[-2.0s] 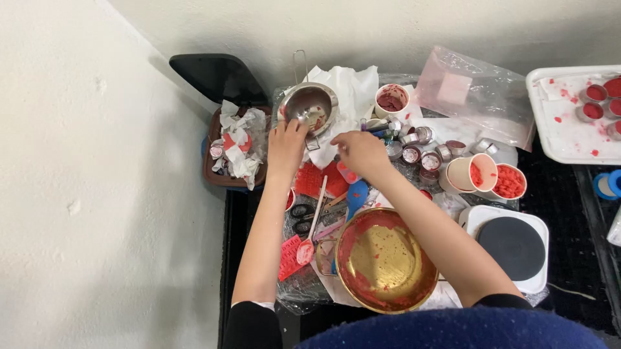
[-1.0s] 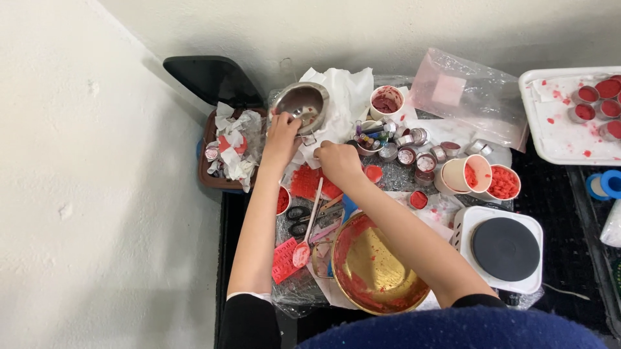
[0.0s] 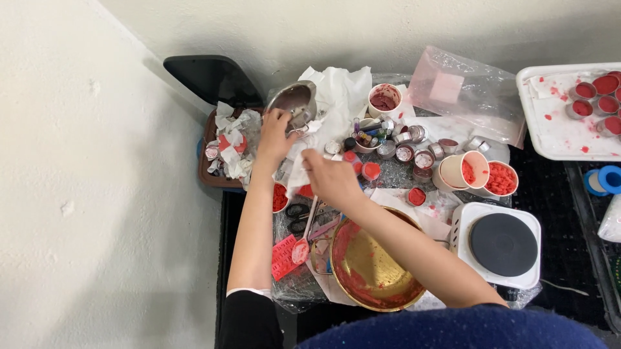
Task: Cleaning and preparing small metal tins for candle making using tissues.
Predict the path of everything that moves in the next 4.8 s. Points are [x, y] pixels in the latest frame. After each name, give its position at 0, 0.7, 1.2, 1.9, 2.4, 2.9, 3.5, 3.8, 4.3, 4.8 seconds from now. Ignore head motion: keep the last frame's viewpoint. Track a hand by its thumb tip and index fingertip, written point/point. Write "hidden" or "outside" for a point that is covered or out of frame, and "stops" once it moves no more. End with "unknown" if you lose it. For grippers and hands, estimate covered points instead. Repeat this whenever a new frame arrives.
small steel melting bowl: [292, 106] [304, 110] stops
white tissue: [303, 165] [458, 175] [456, 187] [382, 225] [369, 214] [381, 214] [386, 219] [389, 225] [388, 225] [392, 221]
metal tin of red wax: [415, 197] [415, 197] [398, 175] [368, 215] [366, 212] [374, 216] [386, 216] stops
left hand: [297, 135]/[291, 117] [383, 185]/[392, 175] [403, 180]/[399, 166] [370, 218]/[374, 218] [367, 218]/[370, 209] [378, 227]/[369, 210] [386, 226]/[379, 212] [387, 228]/[377, 209] [381, 226]/[387, 218] [380, 227]/[378, 215]
right hand: [307, 166]/[307, 156] [504, 173]/[508, 168] [493, 182]/[493, 166] [380, 231]/[376, 211] [374, 223]/[374, 217] [404, 211]/[377, 204] [390, 225]/[383, 210] [388, 227]/[385, 221] [389, 223]/[386, 219] [397, 213]/[391, 215]

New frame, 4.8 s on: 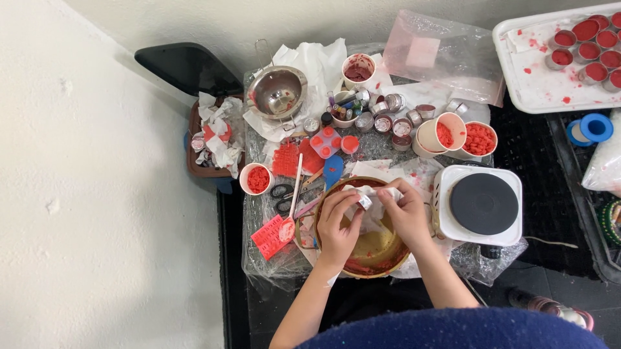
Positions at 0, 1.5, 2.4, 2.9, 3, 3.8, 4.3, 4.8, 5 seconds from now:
white tissue: [378, 200] [359, 204] [378, 201] [369, 202] [370, 206] [371, 188] [366, 192] [357, 158] [369, 152]
metal tin of red wax: [364, 201] [348, 197] [368, 199] [358, 196] [353, 185] [481, 212] stops
left hand: [362, 208]/[357, 196] [354, 206]/[347, 189] [375, 210]/[362, 190] [364, 206]/[354, 187] [360, 195]/[342, 172] [483, 237]/[484, 186] [366, 199]/[370, 175] [350, 150]/[352, 139] [350, 153]/[355, 144]
right hand: [382, 192]/[377, 194] [367, 211]/[363, 195] [387, 196]/[378, 193] [377, 204]/[368, 209] [379, 203]/[370, 208] [377, 191]/[375, 193] [379, 186]/[372, 192] [388, 188]/[395, 172] [387, 191]/[388, 185]

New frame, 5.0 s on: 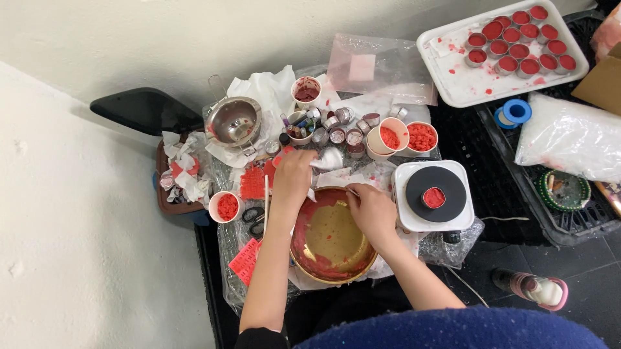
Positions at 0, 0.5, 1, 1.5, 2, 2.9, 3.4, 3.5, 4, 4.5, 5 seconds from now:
white tissue: [326, 161] hidden hidden hidden hidden hidden hidden hidden [283, 201] stops
left hand: [308, 165]/[312, 156] [313, 183]/[311, 185] [320, 154]/[320, 152] [320, 148]/[319, 152] [320, 225]/[316, 220] [322, 165]/[321, 166] [329, 161]/[328, 155] [328, 186]/[325, 185] [313, 238]/[310, 236] [305, 232]/[308, 222] [312, 233]/[316, 221]
right hand: [348, 195]/[349, 189] [347, 194]/[345, 188] [344, 187]/[342, 183] [342, 187]/[341, 183] [341, 187]/[340, 183] [342, 191]/[340, 185] [343, 191]/[340, 187] [343, 193]/[341, 187] [340, 201]/[335, 193] [349, 185]/[338, 173] [339, 198]/[336, 182]

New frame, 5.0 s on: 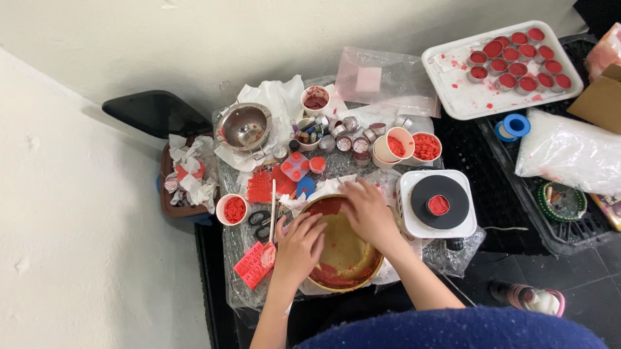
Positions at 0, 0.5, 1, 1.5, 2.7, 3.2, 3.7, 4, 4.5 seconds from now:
ridged red wax slab: [259, 187] [259, 187] [259, 187] [259, 187] [261, 174] [271, 177] [301, 177] [321, 191] [330, 194]
left hand: [320, 237]/[324, 225] [334, 234]/[330, 208] [310, 239]/[310, 236] [299, 241]/[290, 220] [255, 236]/[250, 228] [269, 223]/[266, 217] [278, 213]/[273, 205] [280, 212]/[272, 208] [280, 179]/[268, 171]
right hand: [348, 202]/[345, 186] [352, 250]/[343, 215] [338, 232]/[334, 224] [331, 226]/[317, 209] [269, 191]/[265, 184] [275, 178]/[269, 171] [315, 172]/[307, 166] [333, 180]/[328, 175] [341, 191]/[343, 173]

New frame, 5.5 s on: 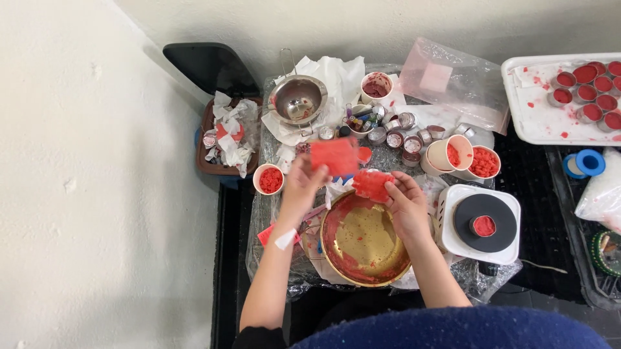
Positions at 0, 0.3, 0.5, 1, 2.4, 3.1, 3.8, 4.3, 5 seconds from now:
smooth red wax slab: [334, 156] [366, 184] [367, 189] [366, 187] [308, 170] stops
bunch of red wax tins: [569, 90] [569, 90] [569, 90] [569, 90] [569, 90] [569, 90] [569, 90] [567, 112] [569, 111]
pair of red wax tins: [598, 109] [598, 109] [598, 109] [598, 109] [598, 109] [598, 109] [598, 109] [593, 133] [592, 132]
left hand: [326, 167]/[322, 160] [355, 189]/[344, 180] [359, 194]/[347, 182] [354, 197]/[346, 180] [286, 195]/[255, 164] [360, 223]/[358, 202] [497, 181]/[501, 167] [533, 148]/[551, 108] [543, 131]/[563, 105]
right hand: [391, 184]/[394, 174] [393, 186]/[393, 177] [398, 180]/[383, 174] [378, 181]/[378, 168] [336, 189]/[338, 185] [390, 247]/[383, 225] [579, 209]/[586, 185] [559, 141]/[589, 123] [557, 132]/[578, 119]

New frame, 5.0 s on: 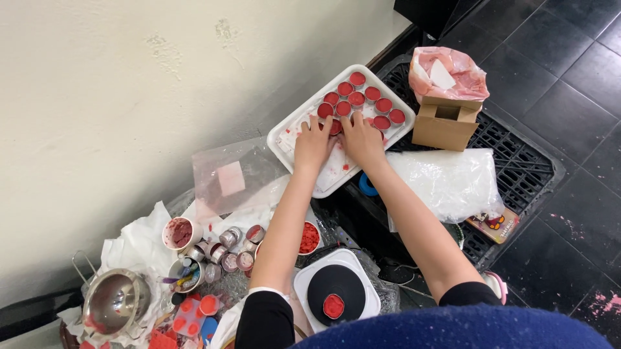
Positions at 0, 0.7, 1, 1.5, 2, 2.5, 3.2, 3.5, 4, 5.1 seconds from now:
bunch of red wax tins: [328, 127] [249, 191] [206, 291] [225, 292] [243, 287] [253, 269] [229, 281] [229, 281] [224, 287] [210, 313]
pair of red wax tins: [359, 126] [347, 130] [270, 237] [263, 269] [264, 292] stops
pair of silver metal tins: [267, 213] [267, 213] [267, 213] [267, 213] [267, 213] [268, 196] [248, 293] [242, 297] hidden hidden
left hand: [334, 139]/[329, 115] [266, 198]/[249, 177] [221, 293]/[204, 273] [240, 294]/[224, 275] [258, 292]/[244, 272] [254, 272]/[237, 263] [239, 308]/[222, 281] [244, 311]/[231, 290] [236, 298]/[217, 281] outside
right hand: [341, 136]/[345, 120] [334, 138]/[338, 125] [262, 240]/[256, 222] [264, 282]/[258, 271] [280, 203]/[261, 196] [278, 198]/[267, 189] [258, 294]/[246, 271] [254, 292]/[243, 281] [272, 273]/[257, 263] outside/[229, 345]

